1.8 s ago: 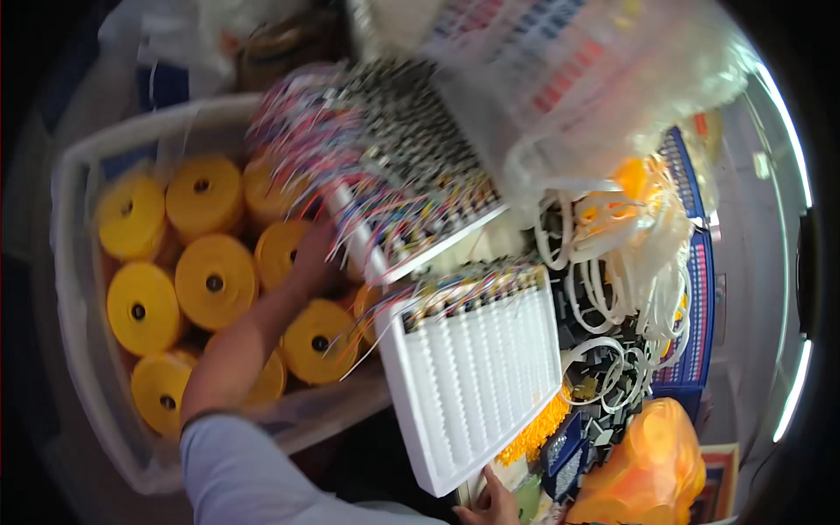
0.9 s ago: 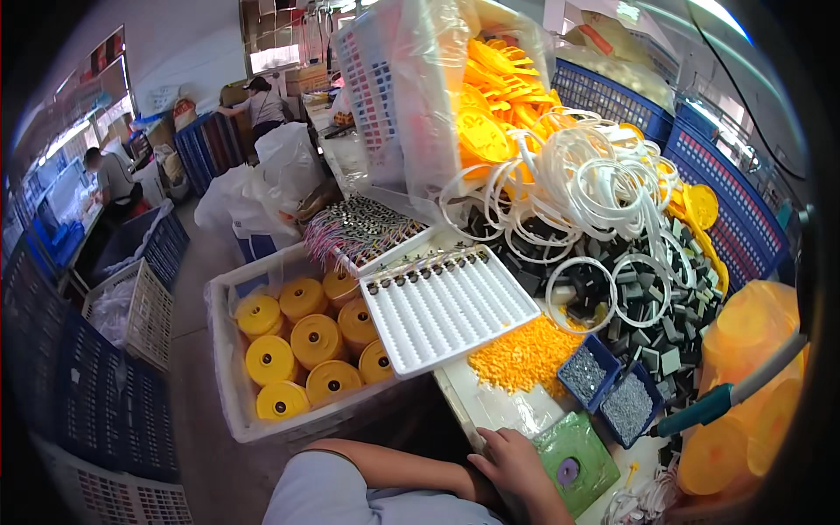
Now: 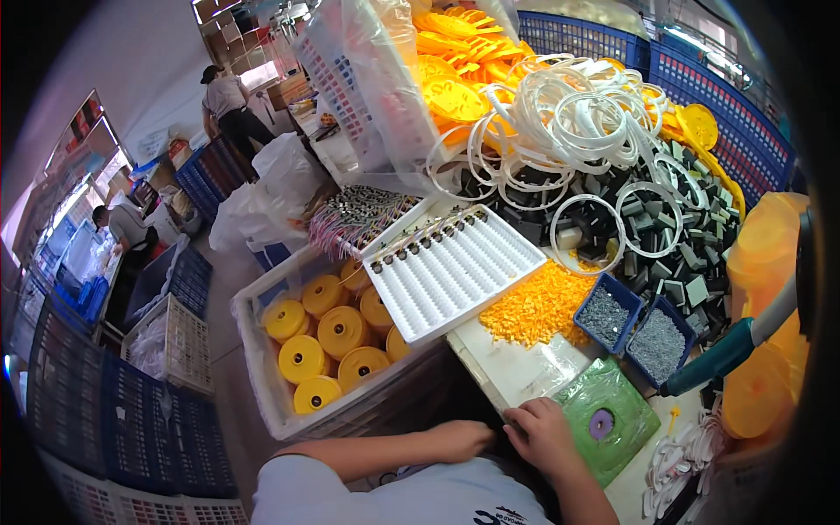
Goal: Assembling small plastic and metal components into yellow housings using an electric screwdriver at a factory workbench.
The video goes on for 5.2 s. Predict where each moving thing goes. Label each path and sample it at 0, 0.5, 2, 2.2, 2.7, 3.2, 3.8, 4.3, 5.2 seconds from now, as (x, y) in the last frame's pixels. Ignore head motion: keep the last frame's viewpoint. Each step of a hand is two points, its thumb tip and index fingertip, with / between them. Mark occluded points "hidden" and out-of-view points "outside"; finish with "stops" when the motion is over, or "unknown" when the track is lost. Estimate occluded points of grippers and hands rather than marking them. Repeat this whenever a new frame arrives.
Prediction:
left hand: (482, 451)/(485, 450) (419, 475)/(417, 462) (433, 469)/(435, 446) (431, 471)/(429, 444) (421, 456)/(429, 434) (416, 455)/(421, 424) (395, 466)/(393, 450) (381, 490)/(388, 498) (417, 473)/(421, 484)

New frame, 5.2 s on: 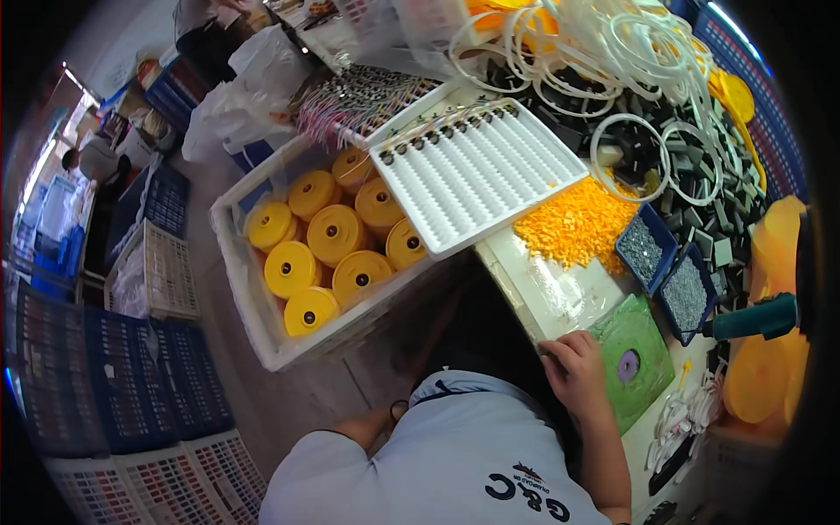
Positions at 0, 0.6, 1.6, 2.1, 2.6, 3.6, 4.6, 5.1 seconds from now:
round yellow plastic housing: hidden hidden hidden hidden hidden outside (618, 369) (607, 381)
black square clock mechanism: hidden hidden hidden hidden hidden hidden (679, 367) (628, 374)
left hand: (419, 393)/(422, 404) (422, 406)/(426, 420) (330, 366)/(327, 368) (503, 293)/(488, 292) (544, 63)/(547, 57) outside (577, 399)/(599, 397) (570, 420)/(579, 397)
right hand: (545, 361)/(545, 349) (559, 357)/(555, 346) (546, 390)/(550, 371) (598, 371)/(605, 355) (597, 368)/(601, 359) (620, 361)/(625, 358) (681, 380)/(682, 381) (627, 394)/(637, 389)

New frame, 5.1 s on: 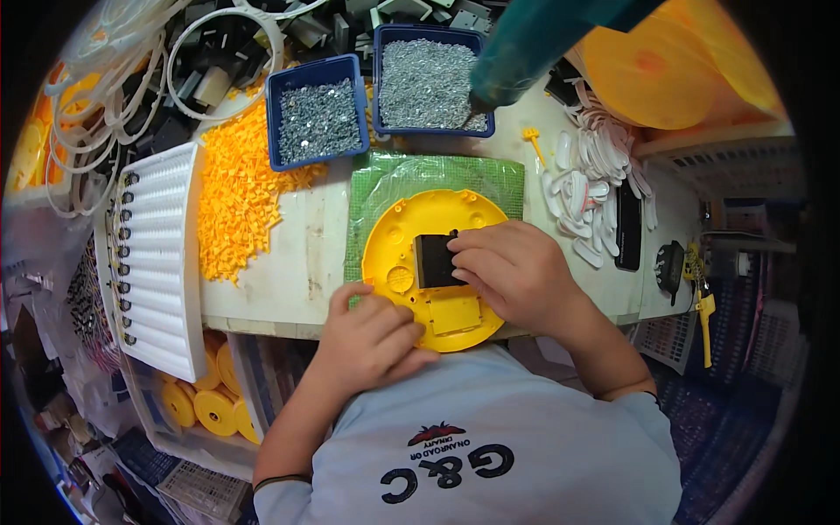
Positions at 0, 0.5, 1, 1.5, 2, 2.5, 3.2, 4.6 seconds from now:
left hand: (434, 354)/(415, 332) (427, 298)/(428, 237) (423, 299)/(426, 245) (407, 229)/(396, 180) (410, 104)/(403, 95) (412, 177)/(406, 173) (408, 255)/(406, 242) (414, 277)/(409, 266)
right hand: (464, 276)/(468, 264) (466, 282)/(463, 268) (492, 223)/(489, 199) (462, 97)/(466, 88) (463, 114)/(468, 107) (457, 242)/(460, 232) (477, 197)/(478, 186) (455, 80)/(458, 76)

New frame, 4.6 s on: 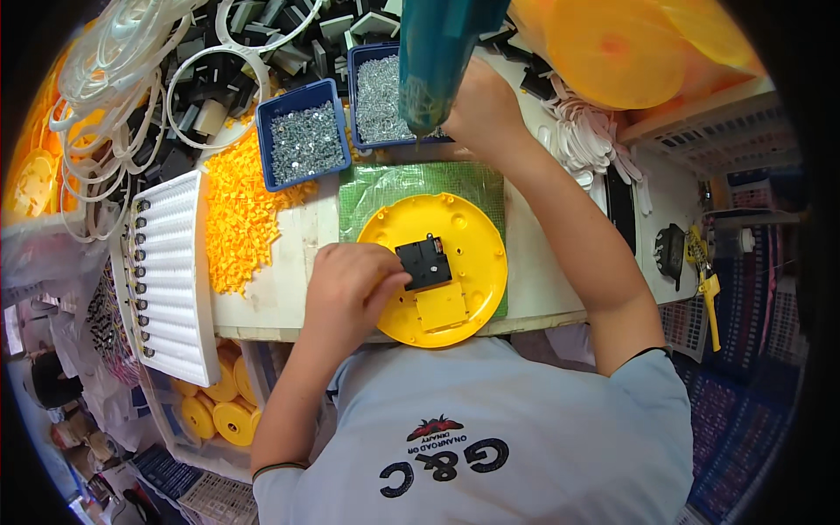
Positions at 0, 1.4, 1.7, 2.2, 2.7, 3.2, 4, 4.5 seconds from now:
black square clock mechanism: (423, 262) (427, 263) (432, 268) (437, 271) (442, 272) (422, 265) stops
teal electric screwdriver: (441, 52) (441, 52) (481, 63) (593, 251) (560, 296) (577, 190) (523, 199) (520, 198)
left hand: (402, 279)/(395, 269) (414, 293)/(409, 262) (451, 293)/(443, 223) (457, 291)/(447, 225) (453, 288)/(451, 227) (427, 315)/(419, 253) (413, 315)/(413, 274) (419, 321)/(413, 299)
right hand: (423, 91)/(427, 87) (481, 213)/(493, 152) (556, 7)/(427, 3) (626, 256)/(476, 219) (459, 295)/(453, 296) (626, 212)/(453, 159) (553, 203)/(424, 200) (545, 207)/(397, 190)

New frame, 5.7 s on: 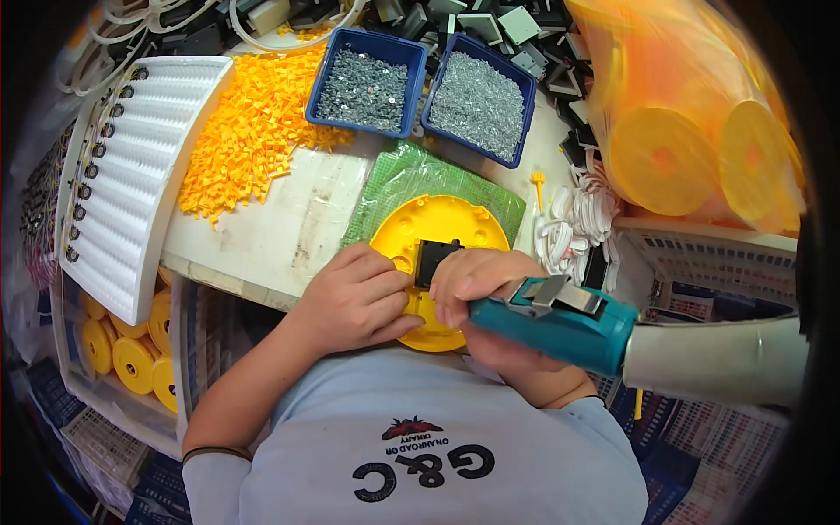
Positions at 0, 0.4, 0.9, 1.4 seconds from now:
teal electric screwdriver: (551, 322) (650, 250) (664, 190) (664, 190)
small round component with wires: (71, 253) (71, 253) (71, 253) (77, 160)
left hand: (412, 321)/(396, 302) (411, 317)/(395, 296) (63, 230)/(59, 224) (86, 146)/(83, 143)
right hand: (462, 305)/(463, 297) (669, 306)/(609, 167) (554, 245)/(551, 193) (496, 251)/(500, 208)

